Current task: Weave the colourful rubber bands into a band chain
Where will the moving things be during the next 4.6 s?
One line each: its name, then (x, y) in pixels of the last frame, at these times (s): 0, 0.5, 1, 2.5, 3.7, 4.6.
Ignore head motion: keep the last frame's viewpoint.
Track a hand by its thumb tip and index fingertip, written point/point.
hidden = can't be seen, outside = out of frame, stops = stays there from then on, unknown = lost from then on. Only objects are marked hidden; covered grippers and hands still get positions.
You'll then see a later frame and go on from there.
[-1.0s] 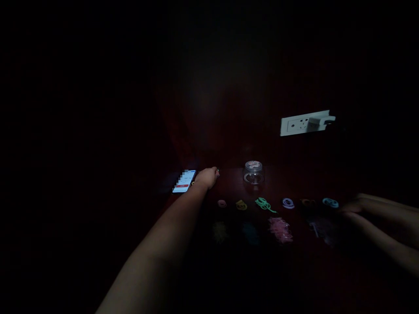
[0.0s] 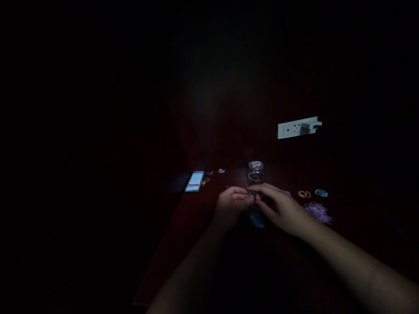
thin blue rubber band: (253, 196) (256, 201) (257, 204) stops
left hand: (254, 198)/(247, 192) (258, 207)/(251, 198) (256, 209)/(254, 201) (254, 208)/(252, 208) stops
right hand: (257, 200)/(246, 189) (261, 205)/(257, 206) (261, 205)/(259, 207) (261, 206)/(262, 210) stops

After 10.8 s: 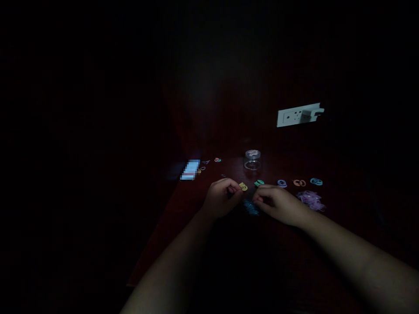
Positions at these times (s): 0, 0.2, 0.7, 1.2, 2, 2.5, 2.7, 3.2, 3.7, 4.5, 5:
thin blue rubber band: (253, 201) (253, 200) (254, 197) (254, 196) (253, 191) (253, 194) (251, 191) (251, 193) stops
small dark rubber band: (223, 175) (223, 175) (223, 175) (223, 176) (247, 188) (247, 191) (248, 190) hidden hidden hidden hidden
left hand: (242, 191)/(240, 192) (236, 186)/(235, 187) (208, 178)/(211, 175) (221, 175)/(222, 177) (245, 189)/(244, 192) (246, 190)/(245, 192) (246, 190)/(245, 192) (249, 194)/(248, 188) (248, 193)/(248, 194) (248, 195)/(248, 196) (249, 198)/(248, 195)
right hand: (256, 201)/(256, 206) (257, 201)/(256, 205) (257, 198)/(256, 203) (257, 198)/(257, 202) (255, 193)/(257, 198) (255, 195)/(255, 194) (255, 194)/(255, 197) (256, 193)/(256, 198) (255, 195)/(254, 196) (255, 196)/(255, 197) (256, 195)/(257, 200)

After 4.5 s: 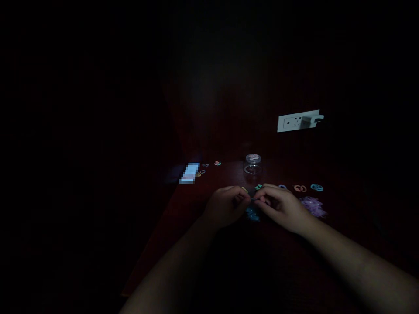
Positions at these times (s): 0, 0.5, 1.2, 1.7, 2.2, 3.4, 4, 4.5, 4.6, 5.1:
right hand: (256, 201)/(256, 202) (257, 201)/(258, 206) (257, 200)/(260, 206) (256, 202)/(258, 207) (255, 204)/(257, 208) (258, 206)/(259, 206) (259, 207)/(259, 209) stops

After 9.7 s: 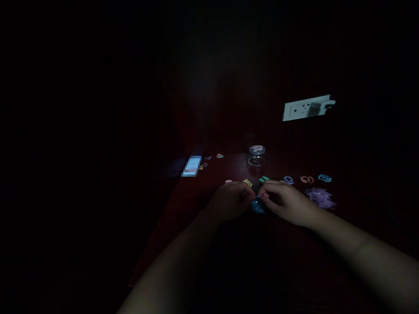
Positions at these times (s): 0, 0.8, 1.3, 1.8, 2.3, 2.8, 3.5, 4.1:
left hand: (253, 197)/(253, 198) (252, 198)/(253, 196) (250, 196)/(251, 193) (247, 194)/(250, 191) (246, 193)/(248, 191) (247, 192)/(248, 190) (245, 192)/(247, 190) (209, 170)/(211, 169)
right hand: (263, 198)/(263, 202) (262, 197)/(263, 201) (263, 198)/(262, 202) (262, 200)/(258, 203) (264, 205)/(255, 203) (262, 210)/(255, 204) (261, 209)/(257, 206) (261, 204)/(257, 205)

